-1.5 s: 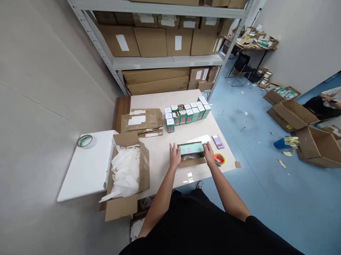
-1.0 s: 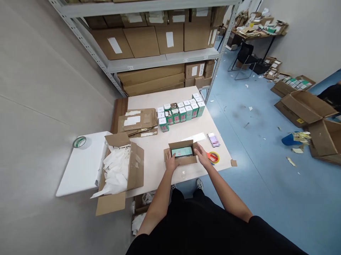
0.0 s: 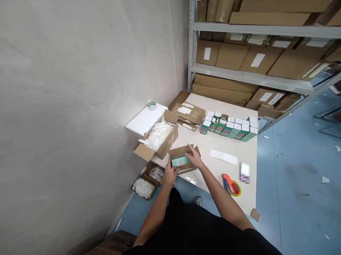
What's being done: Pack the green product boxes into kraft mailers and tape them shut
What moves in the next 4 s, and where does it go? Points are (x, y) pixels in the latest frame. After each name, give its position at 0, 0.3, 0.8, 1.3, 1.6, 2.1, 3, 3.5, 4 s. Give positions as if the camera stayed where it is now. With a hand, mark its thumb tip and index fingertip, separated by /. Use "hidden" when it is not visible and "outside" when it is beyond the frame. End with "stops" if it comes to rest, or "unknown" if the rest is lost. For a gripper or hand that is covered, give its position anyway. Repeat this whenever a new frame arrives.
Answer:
small kraft mailer box: (183, 160) (178, 152) (176, 153) (176, 153) (175, 154) (181, 158) (202, 159) (199, 162) (202, 161)
green product box: (181, 161) (180, 155) (183, 157) (183, 157) (183, 157) (183, 157) (183, 157) (201, 162) (204, 164)
scrap of white packing paper: hidden hidden hidden hidden (165, 128) (172, 127) (201, 155) (196, 161) (199, 160)
left hand: (179, 168)/(178, 169) (174, 162)/(173, 162) (172, 161)/(171, 162) (171, 161)/(170, 162) (170, 162)/(170, 163) (175, 166)/(174, 167) (193, 164)/(194, 157) (189, 162)/(189, 153) (188, 165)/(194, 155)
right hand: (185, 153)/(187, 143) (170, 137)/(170, 129) (167, 130)/(165, 126) (168, 129)/(167, 129) (167, 131)/(165, 132) (176, 128)/(173, 127) (204, 155)/(203, 152) (206, 168)/(209, 165) (205, 173)/(214, 170)

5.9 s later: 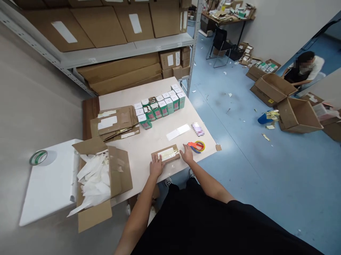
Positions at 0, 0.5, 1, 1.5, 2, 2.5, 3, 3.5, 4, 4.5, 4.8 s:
small kraft mailer box: (167, 156) (173, 151) stops
orange and blue tape dispenser: (196, 147) (196, 146) (197, 148) (186, 141) (181, 146) (182, 148) (182, 148) (181, 149) (181, 150) (177, 151) (173, 150)
left hand: (164, 163)/(161, 156) (174, 160)/(168, 151) (179, 164)/(169, 152) (176, 166)/(168, 150) (173, 163)/(168, 152) (180, 145)/(180, 145) (181, 148)/(181, 148) (174, 146)/(176, 146) (160, 148)/(161, 148) (154, 157)/(155, 158) (156, 159)/(156, 160)
right hand: (181, 150)/(182, 144) (196, 150)/(196, 147) (194, 153)/(194, 149) (188, 146)/(186, 144) (184, 151)/(181, 148) (185, 154)/(181, 149) (185, 155)/(182, 152) (185, 154)/(182, 150) (186, 153)/(182, 151) (176, 150)/(179, 149) (172, 149)/(177, 148)

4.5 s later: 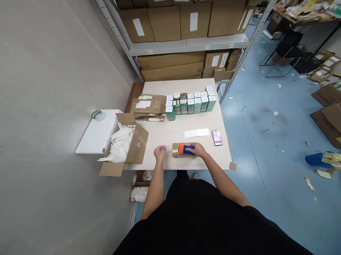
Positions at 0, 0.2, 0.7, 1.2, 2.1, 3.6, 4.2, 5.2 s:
small kraft mailer box: (184, 150) (184, 150) (184, 150) (185, 151) (185, 149) (172, 149) (193, 147) (187, 146)
orange and blue tape dispenser: (186, 149) (183, 147) (183, 147) (183, 148) (199, 147) (171, 146) (195, 144) (203, 147)
left hand: (165, 146)/(165, 147) (166, 148)/(166, 149) (170, 150)/(169, 150) (171, 150)/(170, 150) (175, 148)/(176, 148) (165, 144)/(166, 144) (185, 141)/(187, 142) (179, 140)/(181, 142)
right hand: (186, 148)/(189, 148) (182, 146)/(187, 147) (182, 146)/(187, 146) (181, 146)/(187, 146) (197, 147)/(204, 144) (171, 146)/(177, 143) (194, 144)/(200, 142) (204, 147)/(209, 149)

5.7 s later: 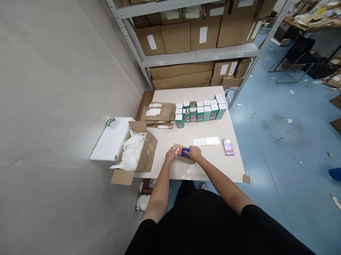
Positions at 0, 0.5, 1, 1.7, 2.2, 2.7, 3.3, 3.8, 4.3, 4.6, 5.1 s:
small kraft mailer box: (183, 154) (193, 154) (203, 155) (200, 155) (185, 154) (194, 155) (194, 154) (192, 153) (191, 153) (192, 154) (182, 143)
orange and blue tape dispenser: (184, 152) (200, 153) (214, 155) (221, 156) (187, 151) (196, 151) (215, 151) (218, 158) (221, 162) stops
right hand: (185, 151)/(190, 151) (200, 153)/(204, 150) (214, 155)/(220, 154) (223, 155)/(228, 156) (187, 150)/(192, 149) (195, 152)/(199, 147) (215, 151)/(219, 148) (217, 160)/(219, 159) (207, 153)/(205, 150) (198, 153)/(198, 149) (193, 154)/(194, 144)

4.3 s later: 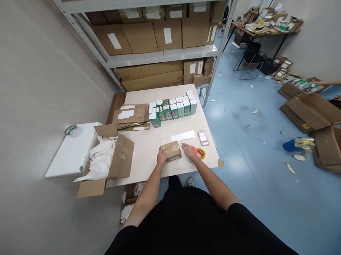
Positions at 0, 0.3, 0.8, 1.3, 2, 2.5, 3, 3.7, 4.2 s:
small kraft mailer box: (171, 151) (171, 152) (159, 143) (158, 141) (158, 144) stops
white shipping label: (179, 137) (179, 137) (179, 137) (179, 137) (179, 137) (181, 135) (172, 134) (161, 129) (164, 136)
left hand: (163, 148)/(162, 147) (163, 148)/(163, 147) (154, 152)/(147, 145) (159, 153)/(161, 146) (177, 136)/(177, 132) (177, 135)/(177, 137) (167, 132)/(168, 135) (159, 127)/(157, 127) (162, 134)/(159, 134)
right hand: (182, 146)/(181, 145) (174, 149)/(175, 145) (169, 150)/(169, 141) (176, 138)/(177, 131) (185, 144)/(185, 138) (185, 141)/(185, 137) (180, 131)/(179, 133) (173, 135)/(172, 136) (176, 142)/(176, 143)

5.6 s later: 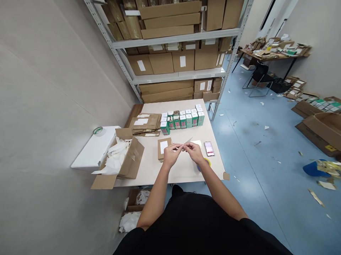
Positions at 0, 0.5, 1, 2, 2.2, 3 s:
white shipping label: (185, 143) (187, 143) (182, 144) (78, 195) (58, 217) outside
translucent label backing paper: hidden hidden (185, 140) (115, 175) (101, 194) (111, 211)
left hand: (183, 146)/(184, 146) (182, 145)/(182, 145) (178, 148)/(179, 149) (68, 206)/(78, 204) (50, 229)/(63, 225) outside
right hand: (183, 146)/(182, 148) (184, 147)/(183, 149) (184, 151)/(184, 152) (115, 176)/(122, 171) (101, 195)/(106, 189) (111, 210)/(112, 206)

